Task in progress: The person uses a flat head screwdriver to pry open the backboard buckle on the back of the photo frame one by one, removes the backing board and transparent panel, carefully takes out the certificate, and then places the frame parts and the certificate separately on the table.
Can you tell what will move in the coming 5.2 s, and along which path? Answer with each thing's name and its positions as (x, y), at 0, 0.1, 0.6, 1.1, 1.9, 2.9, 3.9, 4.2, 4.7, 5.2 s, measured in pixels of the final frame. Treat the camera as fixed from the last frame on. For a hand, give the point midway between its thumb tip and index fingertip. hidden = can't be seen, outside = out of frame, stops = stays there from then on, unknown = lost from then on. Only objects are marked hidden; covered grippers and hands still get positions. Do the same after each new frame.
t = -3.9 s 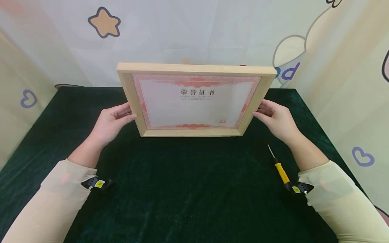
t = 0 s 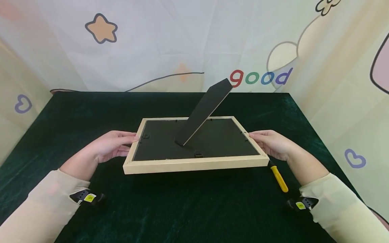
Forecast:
wooden photo frame with black backing and stand: (194, 140) (194, 141) (192, 142) (192, 147) (194, 152) stops
left hand: (145, 137) (145, 137) (145, 138) (147, 142) (150, 148) (150, 149) (151, 162) (151, 162) unknown
right hand: (248, 135) (248, 136) (244, 137) (244, 141) (245, 148) (245, 150) (242, 108) (240, 110) (239, 112) (240, 117)

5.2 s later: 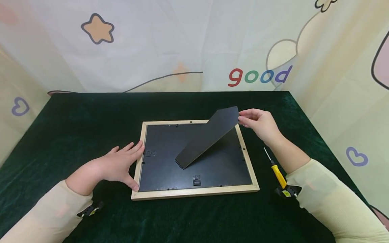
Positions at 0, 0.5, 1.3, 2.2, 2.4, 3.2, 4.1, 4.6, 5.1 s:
yellow-handled flat head screwdriver: (277, 172) (277, 172) (277, 172) (277, 172) (277, 172) (277, 172) (264, 133) (218, 140) (192, 149)
right hand: (239, 116) (238, 121) (236, 128) (235, 131) (238, 128) (270, 163) (261, 134) (219, 141) (196, 150)

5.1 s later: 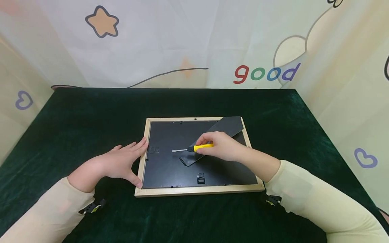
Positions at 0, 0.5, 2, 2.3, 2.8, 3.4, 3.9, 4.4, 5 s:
yellow-handled flat head screwdriver: (198, 148) (185, 153) (170, 156) (169, 152) (165, 151) (159, 148) (154, 145) hidden hidden
right hand: (201, 148) (188, 154) (175, 156) (175, 151) (170, 151) (162, 149) (155, 149) (149, 151) (147, 151)

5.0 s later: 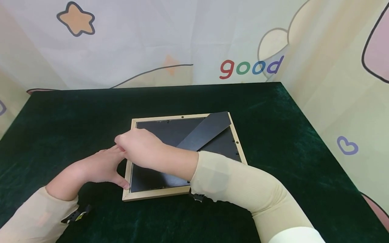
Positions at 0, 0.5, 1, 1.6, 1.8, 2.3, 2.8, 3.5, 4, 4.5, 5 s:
yellow-handled flat head screwdriver: hidden (144, 147) (172, 139) (170, 155) (168, 155) (162, 155) (158, 156) (159, 158) (159, 168) (188, 147) (209, 144)
right hand: (131, 153) (146, 147) (176, 129) (173, 144) (171, 145) (162, 145) (158, 148) (161, 155) (160, 167) (189, 138) (207, 131)

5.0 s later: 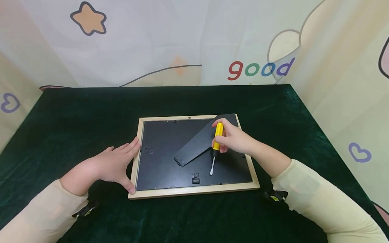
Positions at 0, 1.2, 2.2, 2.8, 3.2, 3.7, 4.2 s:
yellow-handled flat head screwdriver: (216, 146) (223, 151) (223, 155) (229, 167) (230, 169) (230, 167) (235, 139)
left hand: (146, 162) (151, 171) (150, 171) unknown
right hand: (215, 132) (220, 138) (219, 148) (227, 162) (229, 166) (230, 161) (234, 135)

